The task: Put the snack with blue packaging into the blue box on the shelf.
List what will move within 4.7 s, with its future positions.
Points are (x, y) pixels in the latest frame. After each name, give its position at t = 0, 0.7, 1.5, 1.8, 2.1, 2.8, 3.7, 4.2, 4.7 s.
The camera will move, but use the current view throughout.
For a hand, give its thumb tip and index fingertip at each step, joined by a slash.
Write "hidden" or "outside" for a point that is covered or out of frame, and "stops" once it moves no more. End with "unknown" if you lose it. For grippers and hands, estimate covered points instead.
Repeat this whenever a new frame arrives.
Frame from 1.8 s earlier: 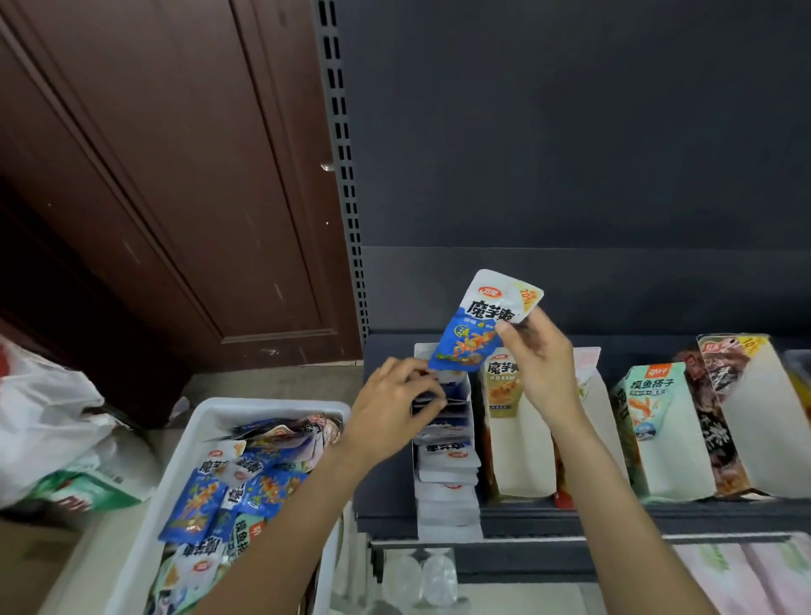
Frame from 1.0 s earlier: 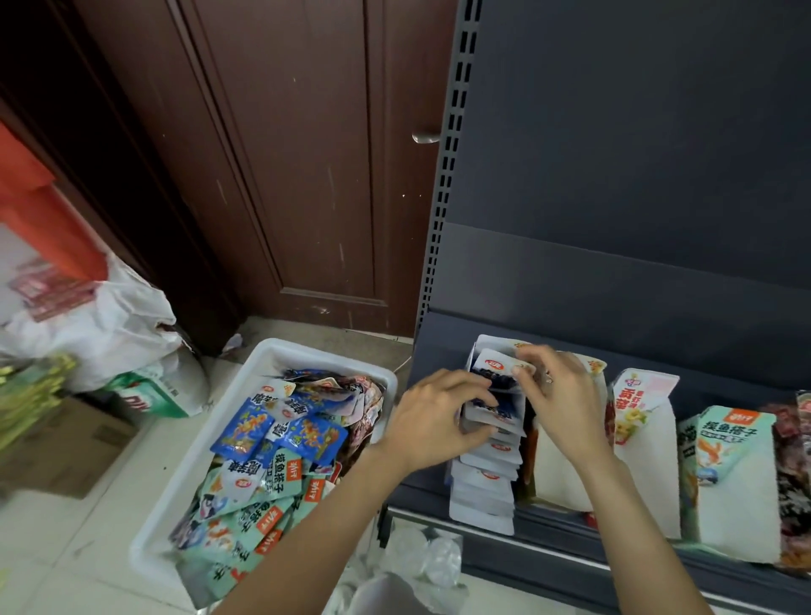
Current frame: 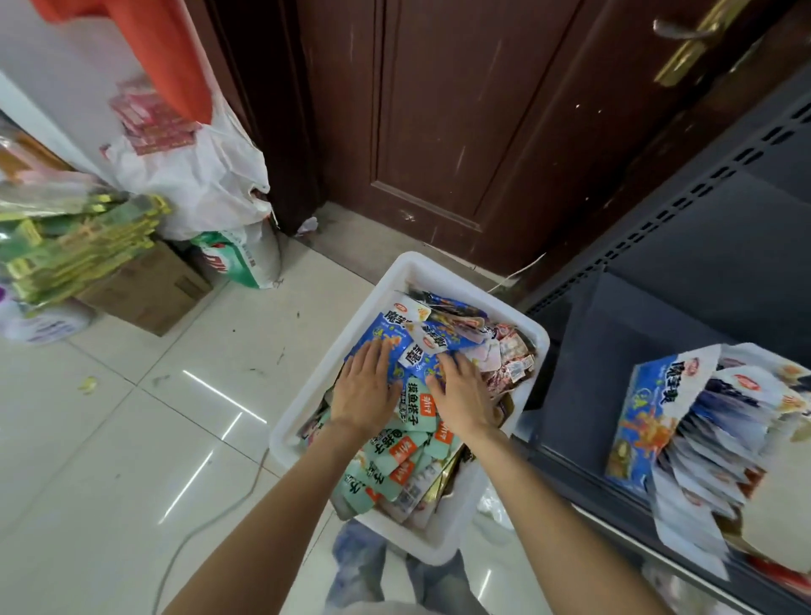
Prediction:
blue snack packet: (384, 332) (389, 363) (641, 329) outside (789, 415) (757, 420) (749, 436) hidden hidden
blue snack packet: (424, 353) (468, 386) (802, 495) outside outside outside (766, 400) (784, 399) hidden
blue snack packet: hidden (398, 341) (398, 341) (398, 341) (398, 341) (398, 341) (398, 341) (398, 341) (404, 363)
blue snack packet: hidden hidden (493, 394) (493, 394) (493, 394) (493, 394) (493, 394) (493, 394) (458, 375)
left hand: (401, 371)/(386, 334) (394, 392)/(363, 337) (632, 329)/(651, 321) outside (775, 420)/(776, 409) (743, 430)/(769, 355) (728, 417)/(747, 417) (417, 373)/(415, 361) (407, 384)/(402, 370)
right hand: (429, 373)/(439, 350) (479, 398)/(499, 371) outside outside outside outside (801, 391)/(797, 391) (526, 423)/(512, 397) (441, 395)/(454, 378)

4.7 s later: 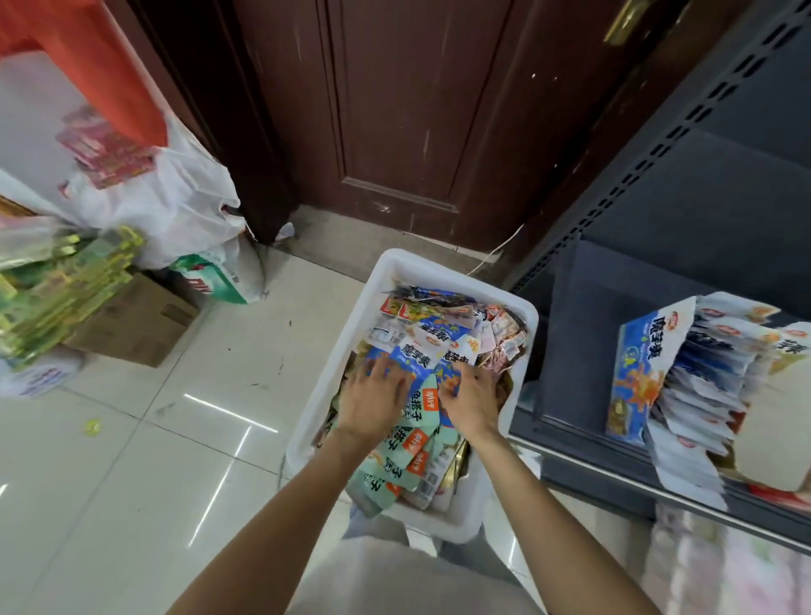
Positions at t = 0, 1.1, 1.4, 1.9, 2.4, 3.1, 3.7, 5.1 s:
blue snack packet: (403, 359) (545, 330) (744, 275) (777, 339) (785, 342) (750, 339) (737, 361) hidden
blue snack packet: (456, 361) (686, 382) outside outside outside outside (759, 322) hidden
left hand: (409, 379)/(402, 366) (534, 338)/(538, 327) (731, 304)/(746, 278) (765, 336)/(756, 316) (769, 340)/(744, 336) (726, 340)/(731, 335) (722, 350)/(734, 349) (395, 402)/(366, 360)
right hand: (443, 384)/(453, 365) (678, 402)/(713, 363) outside outside outside outside (774, 315)/(784, 306) (440, 344)/(443, 343)

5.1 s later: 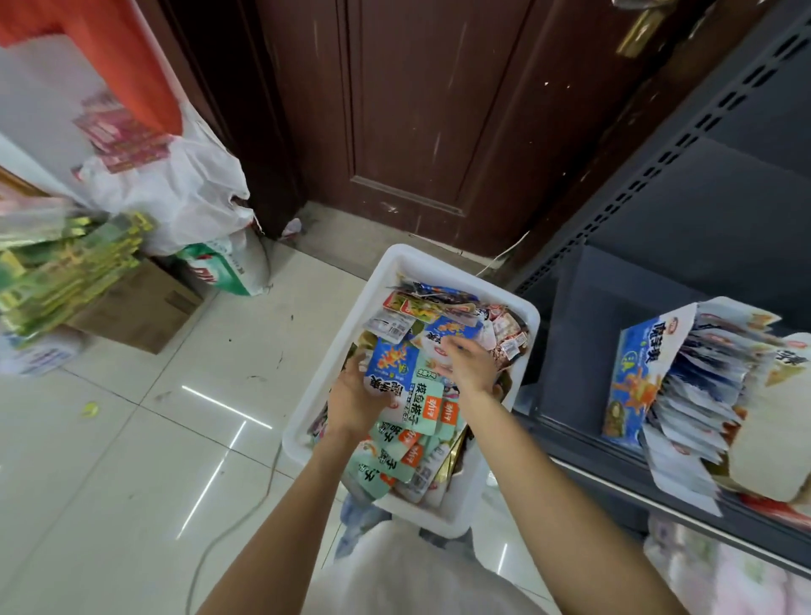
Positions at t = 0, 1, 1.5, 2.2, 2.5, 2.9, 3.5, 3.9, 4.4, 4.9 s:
blue snack packet: (390, 373) (522, 319) outside (753, 343) (731, 354) hidden hidden hidden hidden hidden
blue snack packet: (449, 334) (681, 400) outside outside outside (743, 314) (730, 331) hidden hidden hidden
blue snack packet: hidden hidden hidden hidden hidden hidden hidden hidden (428, 298) (424, 324)
left hand: (393, 395)/(367, 352) (499, 295)/(494, 301) outside (778, 367)/(763, 322) (731, 357)/(732, 340) (724, 366)/(737, 336) (715, 355)/(727, 331) (424, 319)/(423, 302) (411, 323)/(413, 302) (381, 331)/(387, 320)
right hand: (441, 340)/(444, 339) (740, 390)/(741, 387) outside outside outside (784, 319)/(780, 309) (774, 323)/(770, 307) (540, 322)/(524, 302) (447, 323)/(440, 306) (427, 352)/(441, 322)

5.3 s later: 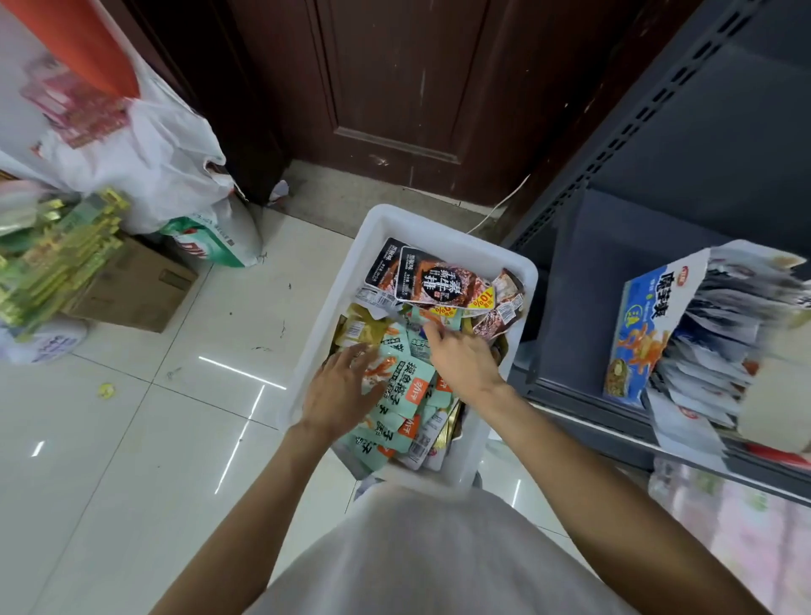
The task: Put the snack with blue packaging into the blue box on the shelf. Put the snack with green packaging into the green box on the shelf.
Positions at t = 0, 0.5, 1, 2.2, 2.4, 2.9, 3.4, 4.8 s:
blue snack packet: (446, 302) (510, 327) outside (727, 279) (806, 290) hidden hidden hidden
green snack packet: (395, 379) (395, 379) (395, 379) (395, 379) (395, 379) (395, 379) (420, 370) (473, 380)
green snack packet: (376, 415) (376, 415) (376, 415) (376, 415) (376, 415) (376, 415) (376, 415) (374, 352)
left hand: (386, 378)/(377, 344) (495, 359)/(497, 318) (750, 307)/(768, 219) (749, 315)/(753, 282) (664, 301)/(661, 282) (371, 394)/(363, 367) (373, 408)/(380, 370) (353, 332)/(359, 343)
right hand: (442, 338)/(429, 315) (516, 346)/(534, 305) outside (769, 274)/(739, 268) outside (441, 366)/(435, 349) (453, 367)/(467, 359) (499, 362)/(496, 365)

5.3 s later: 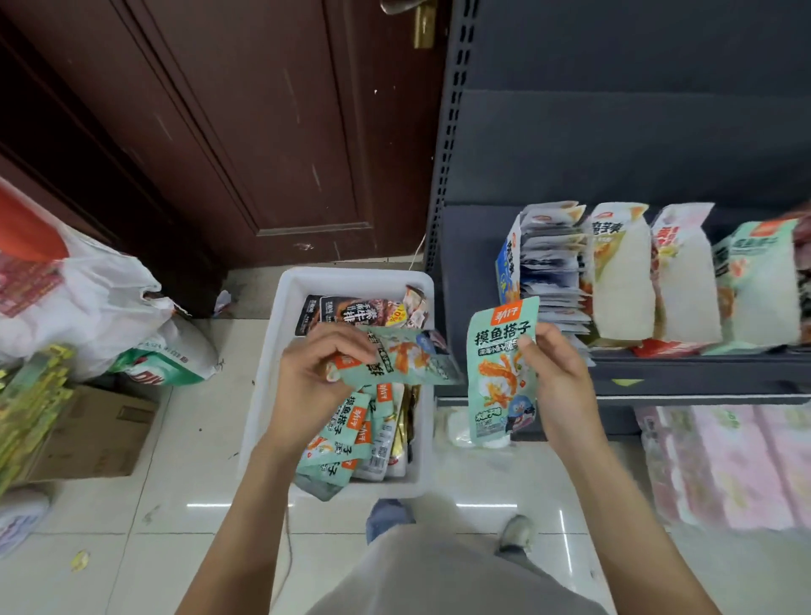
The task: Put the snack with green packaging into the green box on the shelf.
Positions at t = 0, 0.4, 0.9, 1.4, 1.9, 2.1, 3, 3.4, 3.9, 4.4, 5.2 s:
green snack packet: (502, 370) (714, 467) outside outside outside (809, 290) (767, 332) stops
green snack packet: (398, 356) (778, 437) outside (810, 295) (794, 342) (784, 344) stops
green snack packet: (365, 354) (365, 354) (365, 354) (365, 354) (365, 354) (365, 354) (365, 354) (365, 354) (365, 354) (388, 351) (399, 358)
green snack packet: hidden hidden hidden hidden hidden hidden hidden hidden (334, 389) (344, 377) (289, 377)
left hand: (382, 375)/(379, 359) (697, 419)/(751, 402) outside (798, 274)/(786, 252) (777, 343)/(789, 332) (762, 353)/(774, 337) (681, 359)/(659, 364) (345, 428)/(327, 413) (349, 424)/(351, 416) (348, 401)/(315, 373) (292, 379)/(288, 367)
right hand: (516, 333)/(512, 334) (734, 406)/(696, 401) outside outside outside outside (745, 358)/(727, 359) (421, 403)/(406, 398) (366, 360)/(377, 343) (402, 353)/(406, 334) (433, 331)/(426, 331)

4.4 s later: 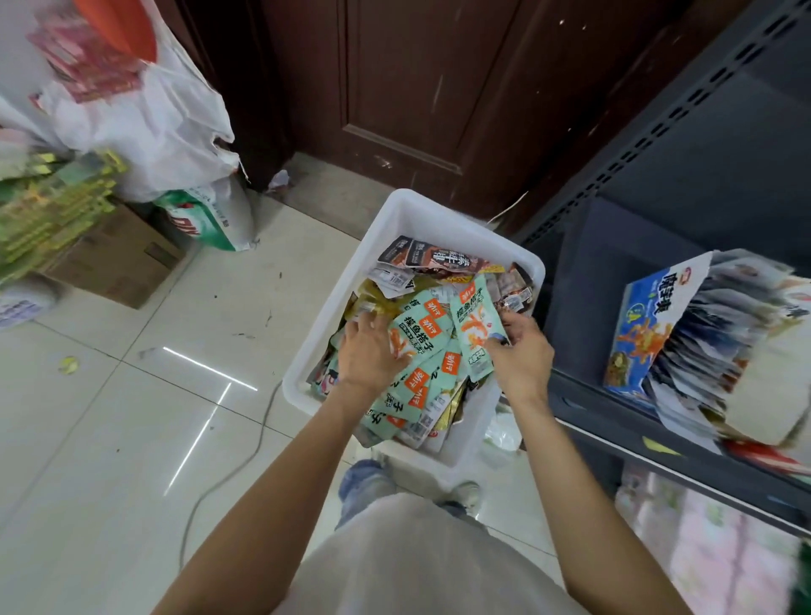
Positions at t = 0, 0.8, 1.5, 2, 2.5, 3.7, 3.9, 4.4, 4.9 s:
green snack packet: (476, 326) (508, 347) outside outside outside hidden hidden hidden hidden
green snack packet: (416, 330) (382, 312) outside outside outside hidden hidden hidden hidden
green snack packet: hidden hidden hidden hidden hidden (422, 323) (422, 323) (416, 323) (485, 324)
left hand: (410, 355)/(386, 311) (383, 315)/(383, 301) outside outside outside (479, 404)/(473, 393) (398, 371)/(383, 348) (412, 395)/(395, 348) (394, 395)/(407, 338)
right hand: (492, 335)/(502, 317) (564, 339)/(555, 334) outside outside outside (607, 443)/(584, 439) (483, 372)/(468, 361) (403, 325)/(450, 311) (491, 332)/(526, 293)

